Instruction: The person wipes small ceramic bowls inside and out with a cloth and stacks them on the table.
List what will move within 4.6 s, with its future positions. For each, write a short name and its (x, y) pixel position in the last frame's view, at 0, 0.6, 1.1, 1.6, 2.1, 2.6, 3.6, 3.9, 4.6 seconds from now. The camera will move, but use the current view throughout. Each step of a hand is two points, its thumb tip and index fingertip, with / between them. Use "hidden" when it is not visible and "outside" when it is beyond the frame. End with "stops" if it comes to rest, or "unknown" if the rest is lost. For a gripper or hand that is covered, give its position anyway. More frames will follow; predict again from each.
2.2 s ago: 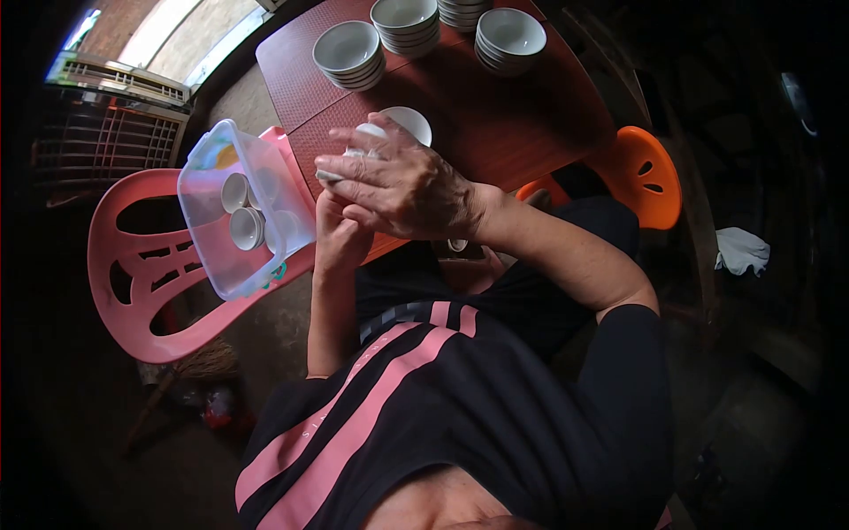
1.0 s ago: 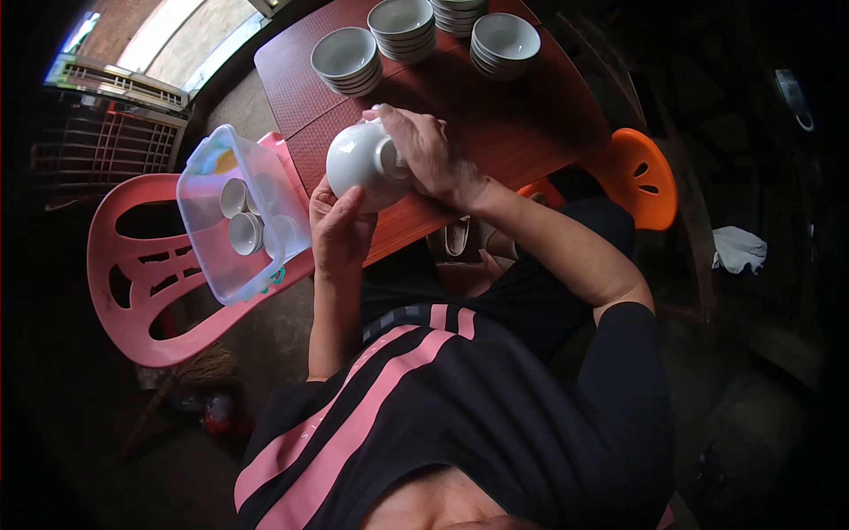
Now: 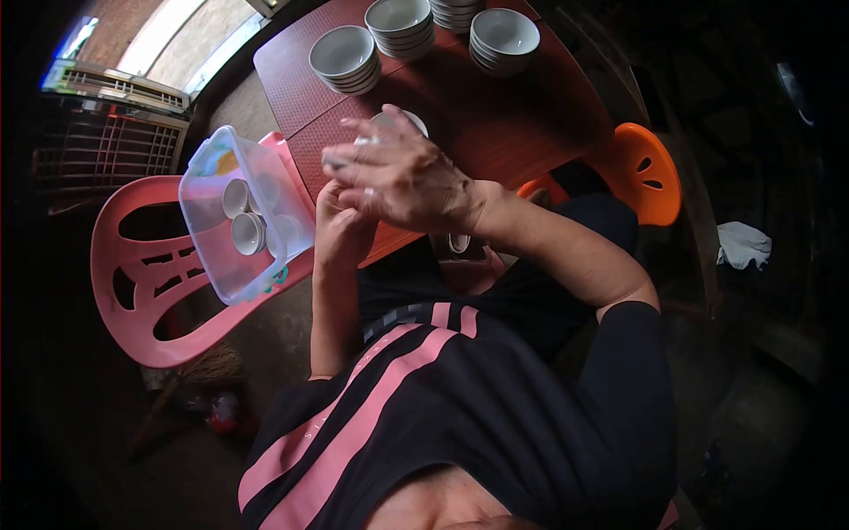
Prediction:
small white ceramic bowl: (371, 166) (376, 169) (395, 165) (380, 170) (376, 177) (388, 166) (351, 161) (346, 164) (371, 171)
white wiping cloth: (342, 158) (342, 166) (419, 140) (376, 139) (341, 142) (415, 140) (353, 147) (348, 138) (385, 149)
left hand: (372, 206)/(377, 181) (381, 219)/(384, 204) (397, 204)/(399, 178) (376, 199)/(383, 170) (379, 207)/(380, 187) (378, 197)/(383, 163) (312, 183)/(327, 155) (312, 185)/(325, 155) (366, 192)/(373, 168)
right hand: (351, 194)/(339, 154) (351, 196)/(340, 172) (395, 107)/(378, 130) (364, 150)/(359, 135) (355, 181)/(343, 158) (392, 109)/(373, 129) (354, 152)/(342, 122) (354, 169)/(341, 144) (359, 139)/(355, 130)

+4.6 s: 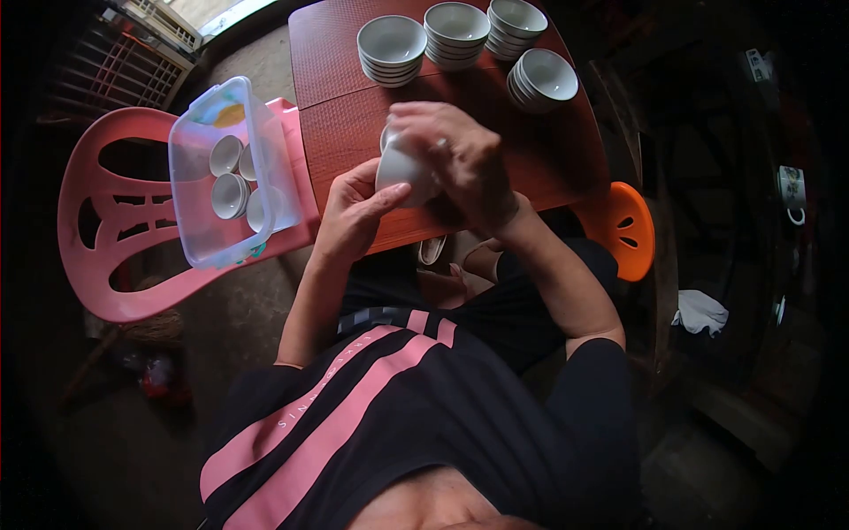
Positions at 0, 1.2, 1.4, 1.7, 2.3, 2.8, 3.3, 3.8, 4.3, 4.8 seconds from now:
small white ceramic bowl: (406, 170) (420, 174) (408, 151) (417, 175) (423, 164) (431, 152) (402, 141) (402, 159) (411, 162) (423, 172)
white wiping cloth: (435, 154) (422, 164) (457, 141) (442, 152) (465, 150) (472, 167) (461, 135) (426, 153) (420, 123) (407, 134)
left hand: (397, 189)/(407, 167) (413, 188)/(412, 178) (368, 164)/(385, 144) (390, 180)/(404, 163) (373, 173)/(400, 154) (392, 180)/(411, 155) (347, 155)/(374, 130) (371, 161)/(393, 141) (383, 181)/(402, 157) (409, 208)/(420, 193)
right hand: (416, 136)/(409, 125) (407, 150)/(417, 143) (437, 139)/(444, 96) (424, 143)/(419, 134) (452, 107)/(433, 138) (456, 108)/(433, 122) (481, 92)/(455, 123) (404, 158)/(406, 124) (404, 161)/(405, 125) (392, 181)/(390, 160)

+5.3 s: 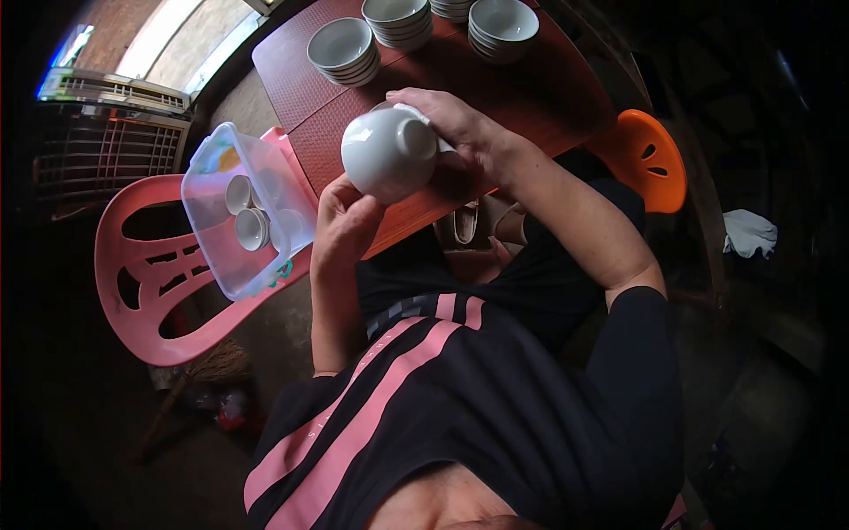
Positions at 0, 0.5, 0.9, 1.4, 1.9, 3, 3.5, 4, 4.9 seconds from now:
small white ceramic bowl: (389, 154) (394, 155) (371, 155) (394, 173) (363, 131) (336, 148) (345, 149) (350, 148) (339, 147)
white wiping cloth: (422, 122) (409, 119) (401, 125) (389, 135) (377, 146) (357, 176) (370, 173) (363, 177) (351, 186)
left hand: (379, 198)/(391, 164) (375, 182)/(388, 148) (355, 169)/(369, 137) (401, 205)/(397, 176) (312, 160)/(362, 134) (362, 178)/(310, 122) (351, 156)/(339, 121) (357, 150)/(348, 118) (311, 145)/(323, 118)
right hand: (388, 98)/(378, 113) (392, 83)/(371, 106) (358, 151)/(344, 99) (358, 151)/(361, 137) (358, 158)/(384, 138) (353, 160)/(338, 177) (373, 181)/(363, 172) (387, 158)/(368, 152) (379, 180)/(350, 170)

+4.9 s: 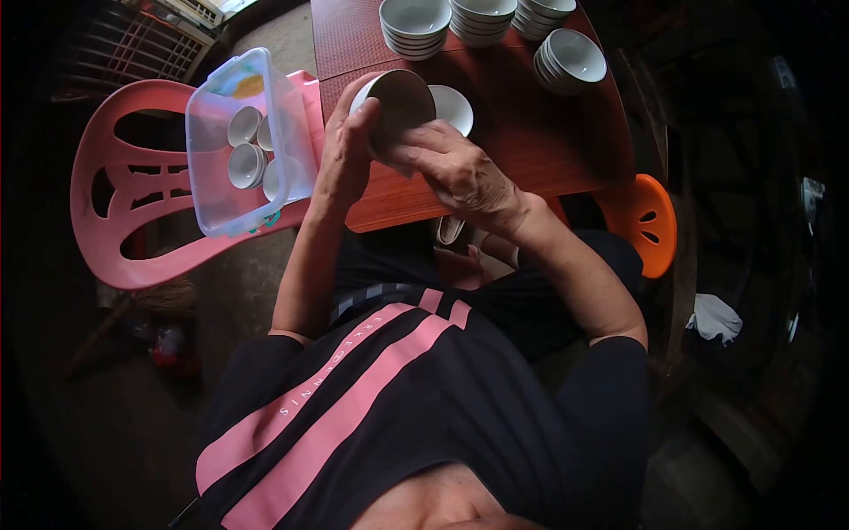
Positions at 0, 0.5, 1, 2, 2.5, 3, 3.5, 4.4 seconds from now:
small white ceramic bowl: (394, 113) (393, 123) (398, 130) (408, 126) (401, 117) (415, 112) (424, 128) (422, 138)
white wiping cloth: (394, 156) (406, 153) (411, 159) (428, 93) (443, 169) (445, 160) (476, 85) (424, 108)
left hand: (373, 99)/(385, 78) (365, 97)/(381, 79) (378, 103)/(396, 90) (382, 101)/(419, 112) (394, 122)/(390, 80) (439, 167)/(404, 66) (350, 135)/(388, 115) (422, 181)/(434, 145)
right hand: (424, 160)/(400, 140) (416, 170)/(397, 151) (409, 180)/(393, 162) (429, 131)/(420, 112) (442, 124)/(436, 113) (434, 129)/(418, 138) (459, 92)/(465, 69) (404, 148)/(400, 122)

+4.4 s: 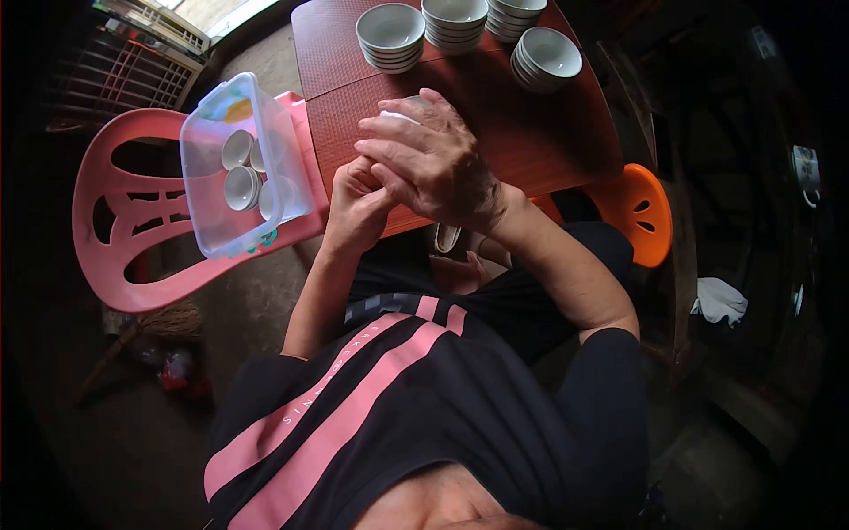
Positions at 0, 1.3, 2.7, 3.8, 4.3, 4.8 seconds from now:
small white ceramic bowl: (405, 148) (415, 107) (414, 118) stops
small white ceramic bowl: (240, 188) (240, 188) (239, 190) (418, 106) (481, 137) (464, 137)
white wiping cloth: (398, 119) (513, 79) (522, 82) (499, 105) (502, 164) (495, 135)
left hand: (403, 189)/(413, 154) (404, 143)/(423, 131) (244, 164)/(236, 173) (386, 126)/(400, 92) (467, 178)/(473, 149) (447, 185)/(457, 153)
right hand: (383, 158)/(377, 134) (539, 52)/(498, 46) (547, 55)/(501, 46) (521, 67)/(486, 57) (478, 87)/(458, 91) (464, 83)/(427, 99)

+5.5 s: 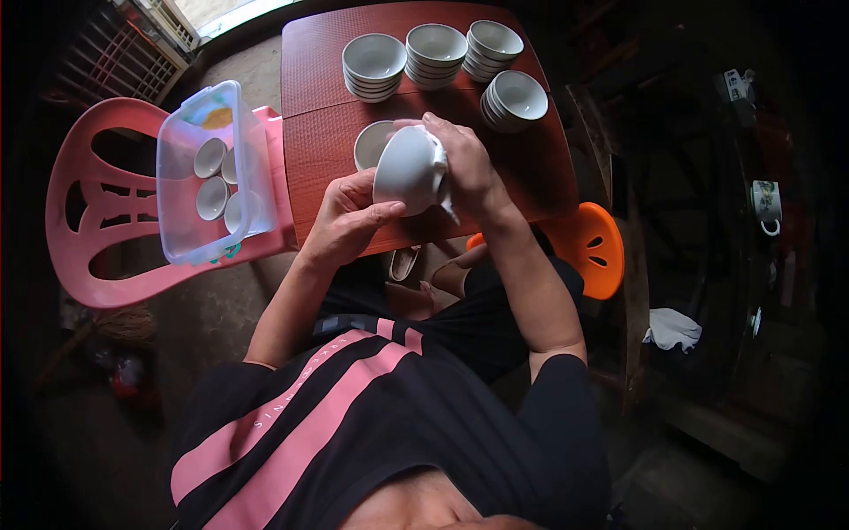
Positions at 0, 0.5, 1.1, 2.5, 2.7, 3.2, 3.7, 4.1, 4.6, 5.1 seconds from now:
small white ceramic bowl: (409, 171) (409, 179) (393, 181) (389, 187) (393, 181) (402, 191) (416, 177) (392, 182) (401, 184) (418, 179)
white wiping cloth: (442, 175) (429, 195) (393, 132) hidden hidden hidden (446, 174) (410, 148) (406, 155) (445, 183)
left hand: (399, 205)/(412, 173) (407, 211)/(416, 187) (395, 199)/(404, 165) (381, 192)/(394, 171) (387, 196)/(403, 172) (390, 219)/(404, 198) (402, 227)/(414, 198) (379, 211)/(394, 186) (389, 228)/(396, 206) (410, 232)/(413, 202)
right hand: (432, 115)/(400, 125) (413, 133)/(391, 134) (376, 178)/(371, 139) (368, 185)/(365, 144) (394, 155)/(382, 130) (380, 175)/(371, 151) (429, 127)/(388, 137) (370, 196)/(359, 159) (374, 189)/(373, 154) (425, 131)/(395, 139)

